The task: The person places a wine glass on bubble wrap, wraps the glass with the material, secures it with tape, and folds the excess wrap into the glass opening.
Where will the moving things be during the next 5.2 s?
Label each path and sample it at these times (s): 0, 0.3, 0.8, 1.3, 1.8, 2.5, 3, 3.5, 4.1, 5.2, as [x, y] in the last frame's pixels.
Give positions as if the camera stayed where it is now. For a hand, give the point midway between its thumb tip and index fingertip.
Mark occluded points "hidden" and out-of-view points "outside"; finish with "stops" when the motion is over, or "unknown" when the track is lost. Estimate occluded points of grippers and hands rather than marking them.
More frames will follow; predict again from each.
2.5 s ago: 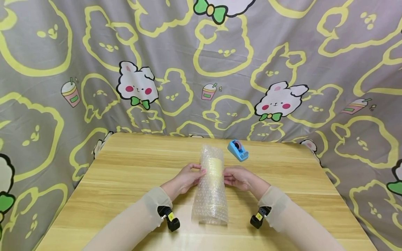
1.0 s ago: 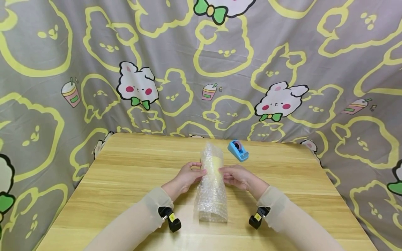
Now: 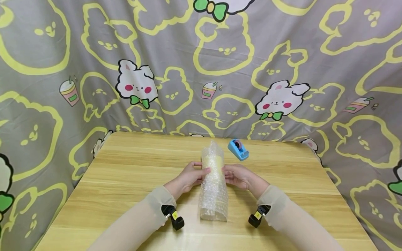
right hand: [221, 171] [221, 171] [221, 170] [220, 169] [224, 167] [244, 147] [246, 149] unknown

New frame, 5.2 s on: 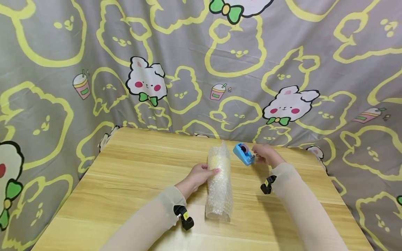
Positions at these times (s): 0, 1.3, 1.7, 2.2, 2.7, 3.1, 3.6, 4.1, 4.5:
right hand: [255, 153] [256, 160] [256, 161] [256, 160] [256, 161] [255, 164] [255, 162] [254, 160] [253, 159]

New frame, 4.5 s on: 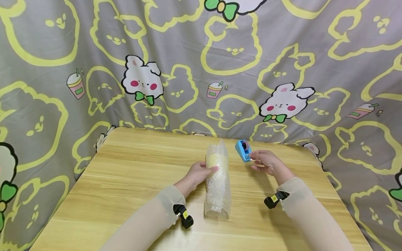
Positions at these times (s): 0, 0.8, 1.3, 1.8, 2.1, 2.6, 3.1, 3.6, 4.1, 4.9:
piece of clear tape: [251, 157] [241, 156] [232, 155] [224, 158] [220, 159] stops
right hand: [250, 156] [241, 156] [233, 156] [224, 159] [221, 160] stops

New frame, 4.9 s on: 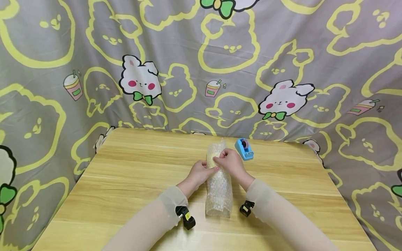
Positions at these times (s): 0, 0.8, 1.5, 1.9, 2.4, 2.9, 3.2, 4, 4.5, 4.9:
yellow wine glass in bubble wrap: [219, 179] [219, 179] [219, 179] [218, 178] [219, 178] [218, 178] [218, 176] [219, 167] [219, 163] [220, 161]
left hand: [214, 167] [214, 167] [214, 166] [214, 166] [215, 165] [214, 164] [213, 160] [212, 152] stops
right hand: [218, 160] [221, 161] [225, 163] [228, 163] [225, 165] [223, 167] [224, 162] [227, 153] stops

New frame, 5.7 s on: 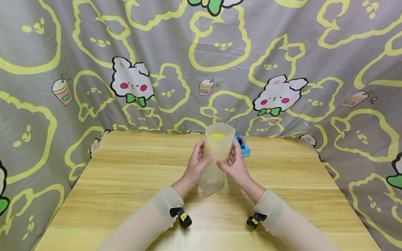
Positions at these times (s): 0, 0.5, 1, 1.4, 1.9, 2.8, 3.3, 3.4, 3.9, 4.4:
left hand: [209, 148] [210, 145] [212, 144] [213, 142] stops
right hand: [225, 150] [224, 149] [224, 142] stops

